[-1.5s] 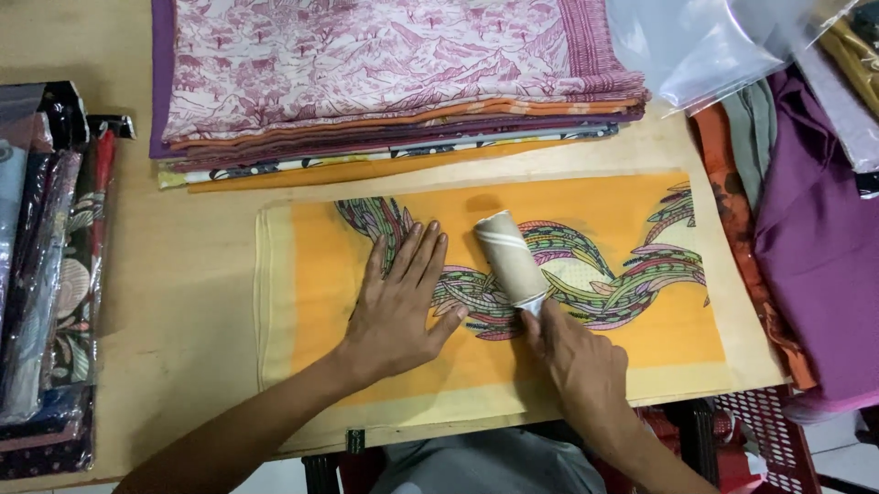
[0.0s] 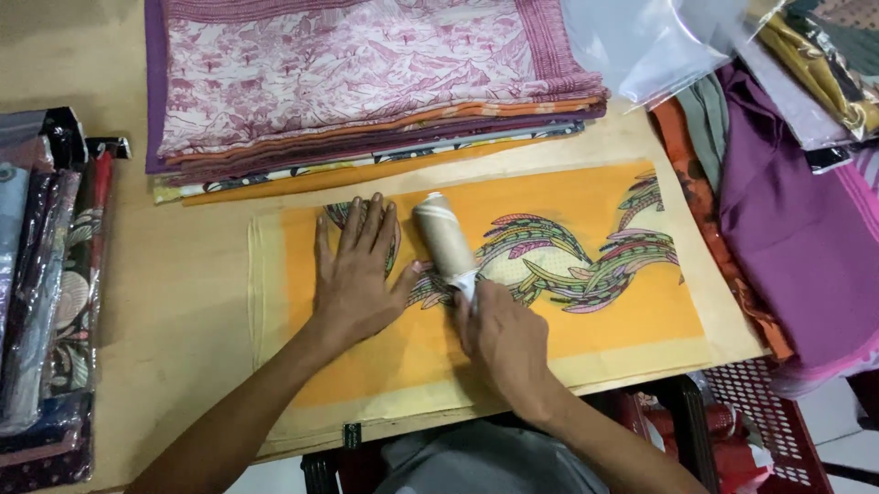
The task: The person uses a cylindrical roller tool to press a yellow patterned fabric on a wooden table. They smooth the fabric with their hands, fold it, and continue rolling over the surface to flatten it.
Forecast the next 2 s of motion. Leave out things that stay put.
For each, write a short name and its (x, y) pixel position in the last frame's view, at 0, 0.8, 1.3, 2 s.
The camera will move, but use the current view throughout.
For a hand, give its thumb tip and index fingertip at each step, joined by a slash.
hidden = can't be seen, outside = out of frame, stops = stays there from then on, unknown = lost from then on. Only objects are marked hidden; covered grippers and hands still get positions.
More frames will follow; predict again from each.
lint roller with white handle: (446, 243) (597, 197) (621, 219) (559, 265)
left hand: (420, 264)/(394, 208) (421, 267)/(392, 205) (435, 278)/(405, 209) (462, 330)/(455, 248)
right hand: (457, 297)/(476, 310) (599, 246)/(623, 271) (616, 274)/(639, 293) (564, 313)/(592, 339)

